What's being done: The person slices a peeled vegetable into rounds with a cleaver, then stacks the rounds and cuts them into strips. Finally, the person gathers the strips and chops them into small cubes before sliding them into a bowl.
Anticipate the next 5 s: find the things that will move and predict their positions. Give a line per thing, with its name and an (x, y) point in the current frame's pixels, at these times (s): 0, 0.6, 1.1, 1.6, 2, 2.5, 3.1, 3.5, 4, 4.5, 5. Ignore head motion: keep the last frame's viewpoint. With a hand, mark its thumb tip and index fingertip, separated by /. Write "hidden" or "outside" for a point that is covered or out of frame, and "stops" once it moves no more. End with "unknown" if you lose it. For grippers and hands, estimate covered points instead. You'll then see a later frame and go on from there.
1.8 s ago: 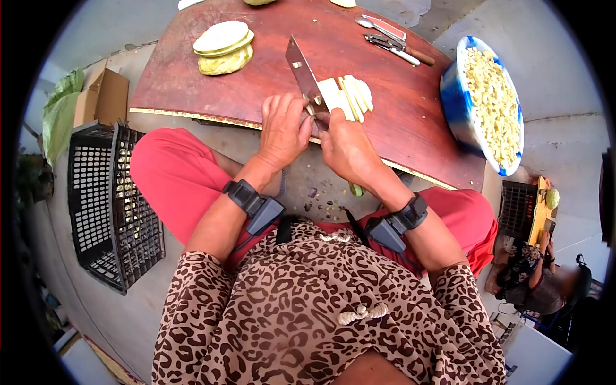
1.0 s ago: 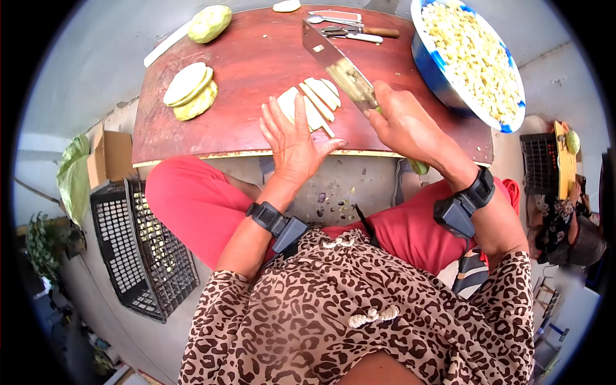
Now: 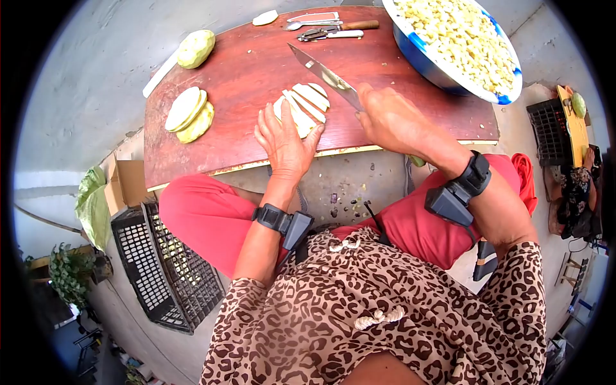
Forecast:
cleaver with green handle: (335, 82) (335, 85) (331, 86) (334, 87) (332, 97) (342, 79) (343, 83) (341, 92) stops
bunch of pale vegetable strips: (310, 100) (310, 100) (310, 100) (310, 100) (306, 97) (309, 94) (328, 102) (322, 103) (320, 103) (315, 107) (313, 106)
half-round vegetable slice cut in strips: (292, 116) (287, 119) (273, 116) (242, 104) (232, 120) stops
left hand: (319, 128)/(284, 100) (308, 135)/(279, 107) (281, 137)/(275, 110) (258, 124)/(244, 101) (324, 102)/(284, 90) (332, 92)/(290, 83) (327, 115)/(327, 83) (329, 120)/(314, 91) (320, 118)/(313, 93) (309, 132)/(297, 95) (298, 121)/(293, 104)
right hand: (369, 112)/(371, 108) (371, 115)/(370, 111) (371, 118)/(367, 113) (365, 119)/(370, 111) (363, 131)/(369, 124) (368, 115)/(377, 109) (367, 112)/(377, 106) (374, 129)/(375, 120) (373, 129)/(375, 122) (372, 131)/(375, 124) (366, 131)/(375, 123)

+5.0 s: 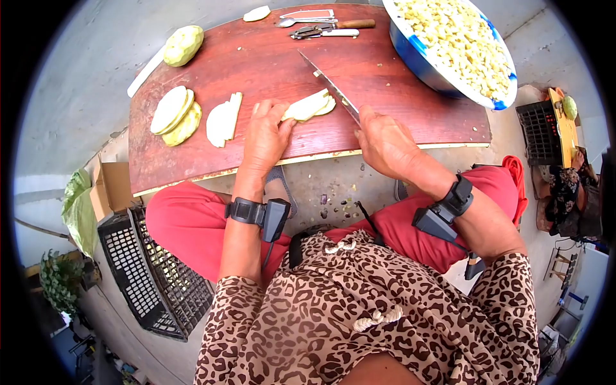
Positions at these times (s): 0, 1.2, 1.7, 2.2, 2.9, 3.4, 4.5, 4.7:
cleaver with green handle: (337, 93) (333, 94) (327, 102) (330, 94) (323, 97) stops
left hand: (291, 121)/(287, 104) (313, 121)/(304, 94) (311, 126)/(305, 103) (310, 123)/(304, 103) (312, 131)/(303, 107) stops
right hand: (361, 132)/(370, 125) (363, 140)/(364, 130) (359, 153)/(357, 138) (359, 142)/(364, 134) (352, 144)/(355, 135) (356, 139)/(361, 132) stops

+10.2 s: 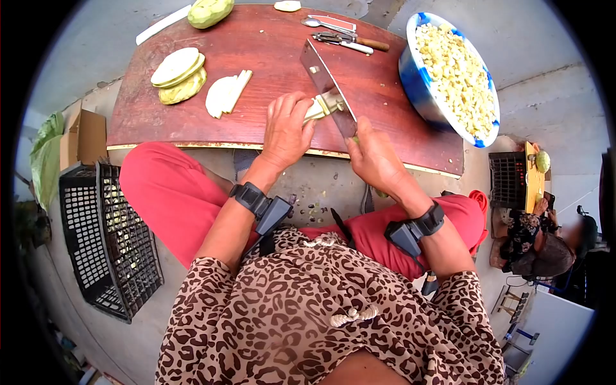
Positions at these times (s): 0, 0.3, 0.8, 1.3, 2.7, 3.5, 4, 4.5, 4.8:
cleaver with green handle: (332, 93) (325, 102) (321, 102) (324, 97) (315, 98) (308, 97) (311, 95) (306, 99) (299, 91)
bunch of pale vegetable strips: (316, 108) (313, 112) (313, 114) (309, 111) (305, 114) (315, 110) (302, 115) (321, 107) (319, 106)
left hand: (310, 120)/(311, 100) (308, 121)/(310, 104) (308, 121)/(312, 106) (308, 120)/(307, 101) (302, 125)/(301, 108) (301, 125)/(303, 112) (297, 127)/(296, 110) (298, 126)/(299, 113) (298, 127)/(300, 113)
right hand: (350, 142)/(360, 137) (350, 149)/(358, 144) (345, 146)/(352, 143) (342, 143)/(351, 135) (337, 146)/(346, 135) (324, 142)/(332, 131) (332, 144)/(341, 132) (332, 143)/(337, 137) (321, 137)/(328, 130)

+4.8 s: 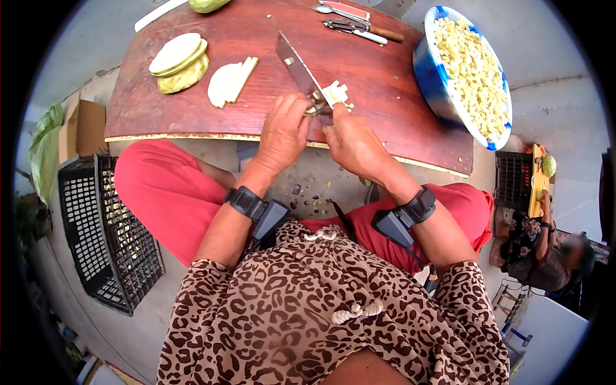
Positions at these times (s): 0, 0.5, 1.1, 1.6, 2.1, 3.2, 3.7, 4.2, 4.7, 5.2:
cleaver with green handle: (308, 81) (314, 81) (304, 91) (316, 82) (304, 95) (301, 95) (311, 85) (310, 94) (329, 82) (356, 82)
bunch of pale vegetable strips: (329, 97) (307, 106) (328, 99) (304, 108) (328, 99) (327, 98) (334, 95) (317, 101) stops
left hand: (306, 119)/(309, 104) (302, 119)/(299, 101) (301, 117)/(302, 108) (301, 119)/(299, 102) (297, 118)/(295, 106) (294, 116)/(294, 106) (296, 117)/(296, 100) (295, 126)/(288, 102) (301, 124)/(288, 119) (300, 126)/(291, 117)
right hand: (331, 130)/(338, 123) (335, 134)/(344, 121) (331, 135)/(337, 131) (332, 131)/(343, 121) (329, 142)/(338, 132) (323, 139)/(330, 132) (326, 132)/(333, 122) (329, 140)/(337, 126) (337, 125)/(340, 110) (358, 117)/(358, 114)

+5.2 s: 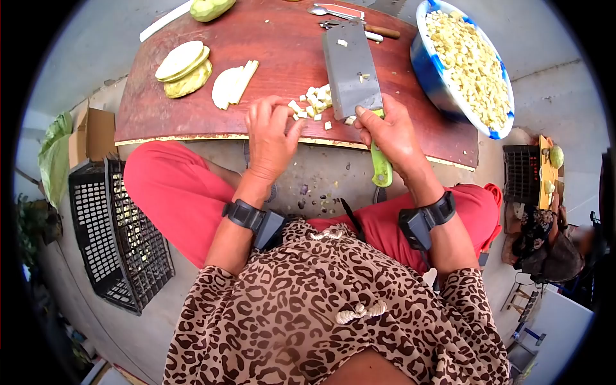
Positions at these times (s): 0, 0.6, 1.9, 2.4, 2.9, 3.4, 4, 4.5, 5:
cleaver with green handle: (352, 77) (369, 77) (378, 87) (397, 142) (370, 123) (329, 104) (328, 101) (324, 100) (316, 103)
bunch of pale vegetable strips: (315, 101) (315, 101) (315, 101) (315, 101) (333, 100) (320, 91) (314, 87) (319, 86) (311, 93)
left hand: (302, 124)/(292, 115) (320, 112)/(313, 99) (317, 73)/(309, 64) (319, 118)/(302, 81) (337, 118)/(321, 78) (333, 91)/(315, 67) (327, 87)/(308, 66) (331, 89)/(309, 64) (262, 58)/(285, 55)
right hand: (356, 111)/(356, 108) (369, 107)/(368, 107) (379, 114)/(377, 116) (388, 172)/(388, 173) (363, 154)/(364, 151) (315, 137)/(316, 128) (311, 139)/(314, 131) (314, 138)/(315, 130) (318, 135)/(318, 131)

